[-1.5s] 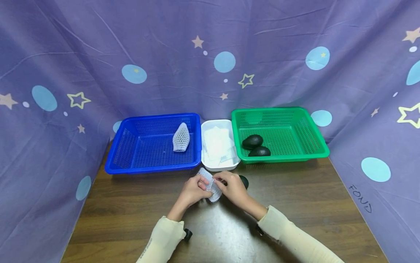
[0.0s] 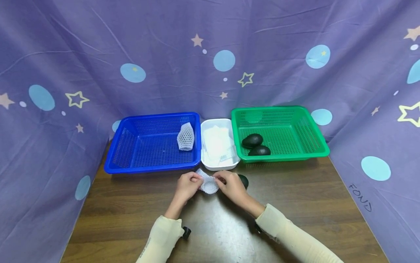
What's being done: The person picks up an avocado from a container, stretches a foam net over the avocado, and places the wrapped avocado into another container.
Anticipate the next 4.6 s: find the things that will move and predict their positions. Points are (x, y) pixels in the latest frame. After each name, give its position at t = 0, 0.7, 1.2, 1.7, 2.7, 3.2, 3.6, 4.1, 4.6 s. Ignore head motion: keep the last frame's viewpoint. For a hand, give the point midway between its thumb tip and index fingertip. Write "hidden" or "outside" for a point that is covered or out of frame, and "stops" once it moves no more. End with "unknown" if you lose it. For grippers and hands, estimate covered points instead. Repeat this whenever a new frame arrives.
white foam net sleeve: (208, 183) (208, 181) (213, 179) (214, 179) (213, 179) (213, 180) (207, 179) (205, 179) (192, 178)
dark green avocado: (243, 181) (243, 181) (239, 182) (235, 184) (236, 180) (231, 176) (225, 182) (221, 183) (221, 185)
left hand: (198, 180) (198, 178) (202, 177) (204, 177) (204, 178) (204, 179) (204, 178) (203, 179) (208, 183)
right hand: (210, 178) (210, 176) (218, 171) (226, 181) (230, 180) (225, 176) (217, 182) (213, 182) (212, 184)

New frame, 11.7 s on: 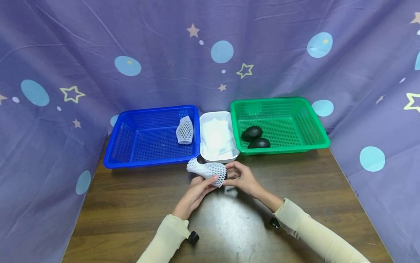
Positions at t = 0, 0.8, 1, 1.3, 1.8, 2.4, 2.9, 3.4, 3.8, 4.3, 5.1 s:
white foam net sleeve: (208, 171) (211, 169) (212, 168) (213, 169) (212, 169) (213, 170) (218, 169) stops
left hand: (212, 176) (214, 176) (214, 176) (215, 175) (214, 174) (212, 177) (213, 177) (216, 175) (212, 172) (212, 173) (210, 166)
right hand: (219, 176) (219, 176) (220, 176) (221, 175) (222, 173) (217, 175) (220, 174) (220, 174) (220, 173) (222, 167) (222, 166)

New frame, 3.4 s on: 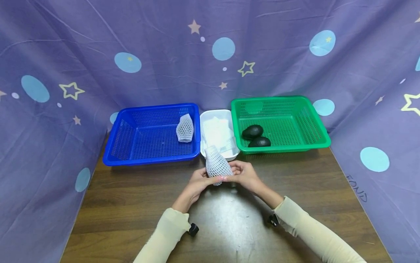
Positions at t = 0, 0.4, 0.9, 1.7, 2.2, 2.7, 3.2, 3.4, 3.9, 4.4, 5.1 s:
white foam net sleeve: (218, 165) (217, 165) (220, 165) (219, 165) (218, 164) (216, 158) (205, 134) (192, 121) (171, 109) (163, 116) (163, 126)
dark green avocado: (219, 169) (219, 168) (220, 166) (220, 165) (218, 163) (216, 157) (205, 134) (193, 121) (172, 109) (163, 117) (164, 126)
left hand: (216, 174) (212, 171) (212, 171) (210, 165) (211, 164) (209, 158) (197, 135) (184, 122) (164, 109) (157, 118) (157, 126)
right hand: (220, 173) (220, 171) (223, 165) (223, 165) (222, 165) (221, 160) (223, 133) (227, 122) (240, 113) (244, 121) (245, 127)

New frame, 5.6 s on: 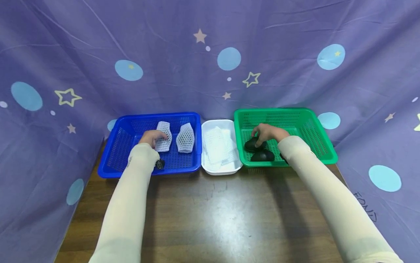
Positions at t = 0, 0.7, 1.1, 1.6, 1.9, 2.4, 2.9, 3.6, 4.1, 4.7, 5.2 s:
dark green avocado: (255, 145) (254, 144) (254, 144) (254, 144) (254, 144) (256, 144) (258, 139) (259, 148) (249, 172) (240, 190) (239, 196)
left hand: (156, 138) (156, 140) (156, 140) (156, 140) (155, 139) (157, 134) (162, 123) (205, 131) (212, 139) (213, 143) (212, 146)
right hand: (249, 140) (248, 142) (249, 142) (249, 142) (248, 142) (248, 141) (251, 135) (248, 143) (237, 163) (230, 182) (230, 188)

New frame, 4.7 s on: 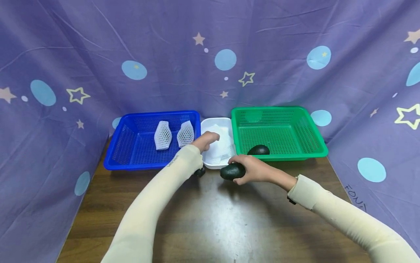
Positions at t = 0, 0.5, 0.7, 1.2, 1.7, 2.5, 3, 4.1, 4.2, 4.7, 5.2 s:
dark green avocado: (233, 172) (233, 179) (233, 180) stops
white foam net sleeve: (222, 143) (222, 143) (222, 143) (223, 143) (224, 144) (223, 144) (224, 144) (222, 142) (221, 146) (215, 172) (211, 187)
left hand: (211, 139) (211, 141) (210, 142) (209, 143) (211, 144) (211, 142) (212, 143) (208, 140) (207, 144) (202, 169) (198, 184)
right hand: (227, 173) (227, 179) (227, 180) (228, 182) (228, 183) (228, 181) (229, 181) (227, 178) (227, 177) (226, 175) (223, 176)

